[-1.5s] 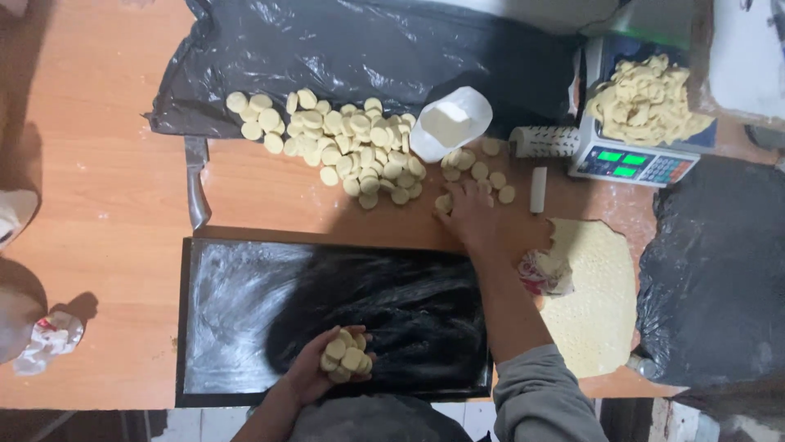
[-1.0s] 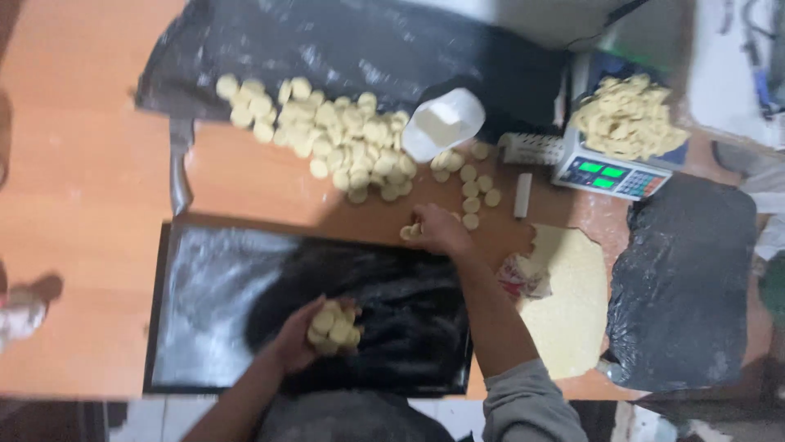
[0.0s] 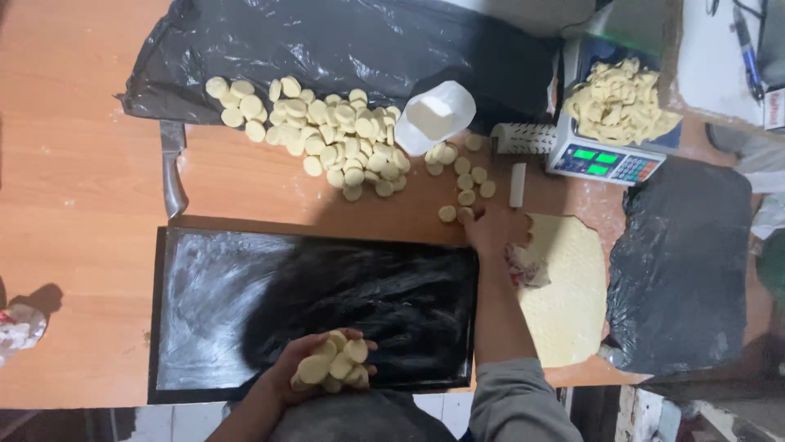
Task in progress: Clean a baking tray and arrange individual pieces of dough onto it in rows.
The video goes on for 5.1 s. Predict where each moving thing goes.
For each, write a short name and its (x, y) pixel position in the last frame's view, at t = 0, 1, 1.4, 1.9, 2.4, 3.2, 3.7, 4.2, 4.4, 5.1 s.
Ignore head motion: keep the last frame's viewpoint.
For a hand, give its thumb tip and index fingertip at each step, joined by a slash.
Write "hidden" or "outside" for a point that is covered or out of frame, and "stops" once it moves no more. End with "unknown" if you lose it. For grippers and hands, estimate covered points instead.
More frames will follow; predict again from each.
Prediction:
handful of dough rounds: (332, 363) (334, 360) (339, 364) (336, 361) (323, 361) (317, 358) (301, 370) (283, 361) (289, 360) (281, 357)
dough round: hidden hidden hidden hidden hidden (369, 323) (336, 270) (313, 223) (311, 225) (319, 232)
small clump of dough rounds: (440, 155) (440, 155) (451, 175) (457, 190) hidden hidden hidden hidden hidden hidden
left hand: (325, 335)/(359, 337) (327, 334)/(355, 333) (331, 335)/(359, 334) (327, 332)/(356, 331) (320, 329)/(353, 325) (293, 335)/(328, 325) (278, 344)/(316, 336) (260, 337)/(298, 330) (268, 333)/(305, 328) (263, 331)/(300, 326)
right hand: (463, 216)/(482, 215) (447, 182)/(462, 168) (428, 188)/(456, 151) (436, 205)/(448, 189) (328, 393)/(315, 350) (370, 324)/(383, 314) (343, 269)/(351, 262) (321, 240)/(330, 221) (321, 241)/(330, 224) (333, 279)/(333, 266)

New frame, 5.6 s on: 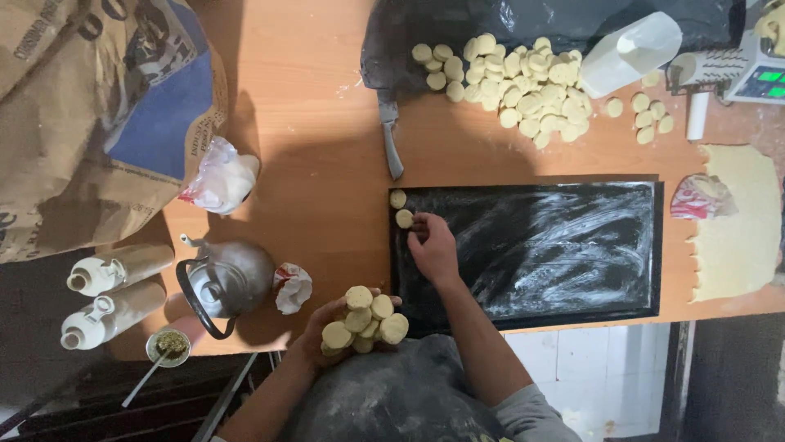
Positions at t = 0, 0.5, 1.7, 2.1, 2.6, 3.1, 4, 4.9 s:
handful of dough rounds: (364, 320) (362, 304) (365, 289) (363, 285) (359, 284) (358, 285) (357, 294) (353, 294)
dough round: hidden hidden (381, 313) (373, 307) (371, 300) (366, 310) (407, 228) (420, 227)
left hand: (346, 296)/(380, 292) (342, 281)/(376, 275) (355, 265)/(385, 260) (352, 261)/(380, 256) (347, 258)/(375, 254) (345, 260)/(375, 255) (345, 267)/(373, 266) (343, 269)/(369, 265)
right hand: (411, 233)/(416, 217) (398, 274)/(400, 261) (381, 318)/(388, 293) (385, 312)/(382, 289) (384, 310)/(378, 297) (380, 311)/(384, 297) (407, 245)/(416, 227) (403, 280)/(411, 273)

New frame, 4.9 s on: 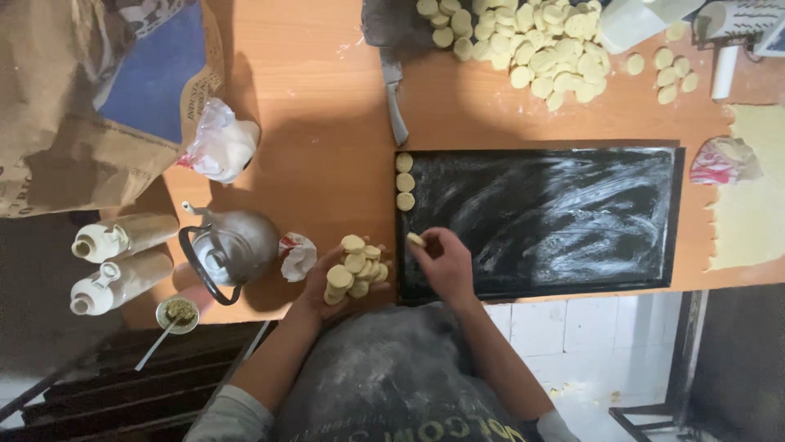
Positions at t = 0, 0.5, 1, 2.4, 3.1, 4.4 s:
handful of dough rounds: (355, 270) (356, 281) (361, 286) (349, 289) (341, 292) (333, 294)
dough round: (416, 239) (408, 219) (388, 198) stops
dough round: hidden hidden (373, 259) (387, 216) stops
dough round: hidden hidden hidden (385, 268) (401, 242) (385, 230)
dough round: hidden hidden hidden hidden (375, 257) (399, 258)
left hand: (342, 245)/(370, 240) (344, 253)/(372, 250) (358, 256)/(386, 268) (345, 258)/(374, 268) (335, 262)/(364, 269) (325, 264)/(354, 267)
right hand: (406, 253)/(414, 245) (413, 228)/(417, 215) (379, 261)/(377, 242) (376, 283)/(382, 270) (397, 261)/(402, 247) (400, 273)/(410, 254)

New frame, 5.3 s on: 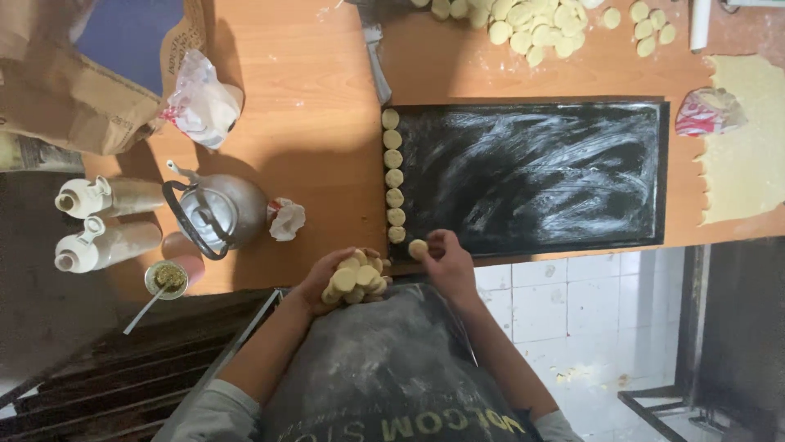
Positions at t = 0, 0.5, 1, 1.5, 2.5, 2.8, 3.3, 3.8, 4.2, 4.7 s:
handful of dough rounds: (356, 277) (354, 274) (359, 273) (369, 266) (363, 261) (371, 258) stops
dough round: (418, 249) (400, 251) hidden hidden (407, 265) stops
dough round: hidden hidden hidden (423, 200) (427, 126) stops
dough round: hidden hidden hidden hidden hidden (410, 195) (431, 157) (431, 161) (426, 147) (426, 147)
left hand: (353, 246)/(377, 256) (351, 241)/(376, 251) (360, 235)/(385, 249) (362, 243)/(388, 243) (363, 216)/(397, 229) (365, 226)/(392, 235) (365, 231)/(390, 241) (364, 229)/(390, 241) (363, 221)/(395, 238) (372, 235)/(396, 244)
right hand: (412, 249)/(423, 237) (406, 256)/(410, 243) (367, 277)/(361, 245) (420, 208)/(423, 201) (375, 252)/(370, 227) (404, 226)/(411, 216) (426, 188)/(434, 175) (434, 183)/(437, 173) (424, 194)/(429, 179) (409, 226)/(414, 216)

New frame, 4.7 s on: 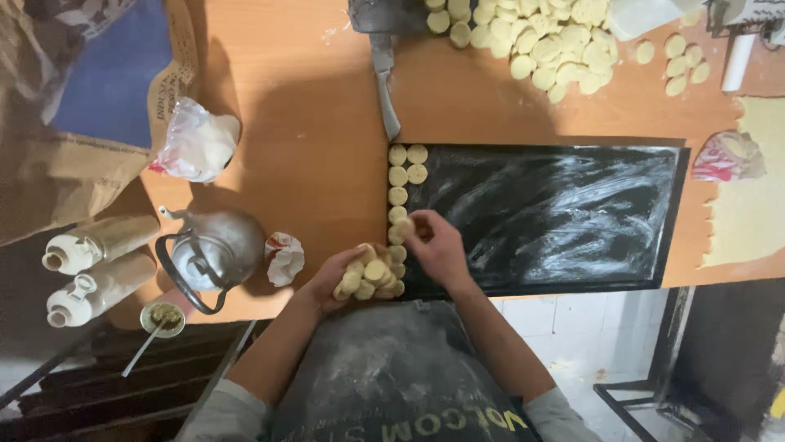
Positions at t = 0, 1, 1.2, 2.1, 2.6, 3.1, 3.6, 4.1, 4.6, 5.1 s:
handful of dough rounds: (365, 274) (370, 277) (368, 284) (365, 283) (367, 287) (361, 290) (365, 283) (366, 285) (365, 291) (364, 285)
dough round: (405, 227) (391, 199) stops
dough round: hidden hidden (387, 249) (407, 215) (393, 215) stops
dough round: hidden hidden hidden hidden (397, 276) (412, 231) (392, 235) stops
dough round: hidden hidden hidden hidden hidden hidden hidden (401, 267) (406, 238) (392, 252)
left hand: (363, 246)/(388, 254) (358, 232)/(399, 256) (365, 245)/(397, 265) (362, 246)/(391, 253) (367, 263)/(391, 260) (361, 264)/(385, 262) (362, 261)/(388, 258) (365, 263)/(385, 261) (366, 267)/(389, 270) (364, 264)/(388, 263)
right hand: (400, 236)/(405, 225) (401, 232)/(404, 214) (392, 252)/(396, 239) (403, 239)/(413, 218) (399, 268)/(408, 257) (415, 230)/(425, 216) (403, 250)/(407, 236) (412, 255)/(413, 243) (413, 236)/(422, 219) (383, 288)/(387, 265)

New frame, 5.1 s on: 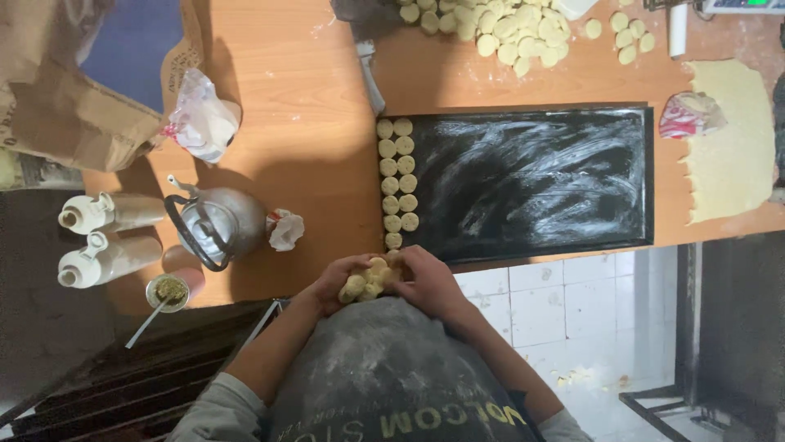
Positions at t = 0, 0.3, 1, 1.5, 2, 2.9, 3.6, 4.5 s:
handful of dough rounds: (368, 280) (367, 288) (367, 280) (363, 279) (362, 275) (371, 302) (368, 292) (369, 256)
dough round: (394, 259) (415, 256) (411, 243) stops
dough round: hidden hidden hidden hidden hidden (415, 200) (424, 160) (424, 156)
left hand: (370, 259)/(392, 260) (370, 261)/(388, 263) (367, 263)/(386, 264) (368, 259)/(387, 263) (367, 254)/(386, 259) (376, 288)/(392, 292) (370, 279)/(387, 278) (372, 238)/(388, 239)
right hand: (388, 282)/(392, 261) (412, 265)/(417, 248) (405, 267)/(410, 246) (409, 280)/(413, 265) (418, 261)/(422, 253) (416, 203)/(423, 195) (426, 173)/(434, 164) (431, 181)/(440, 176)

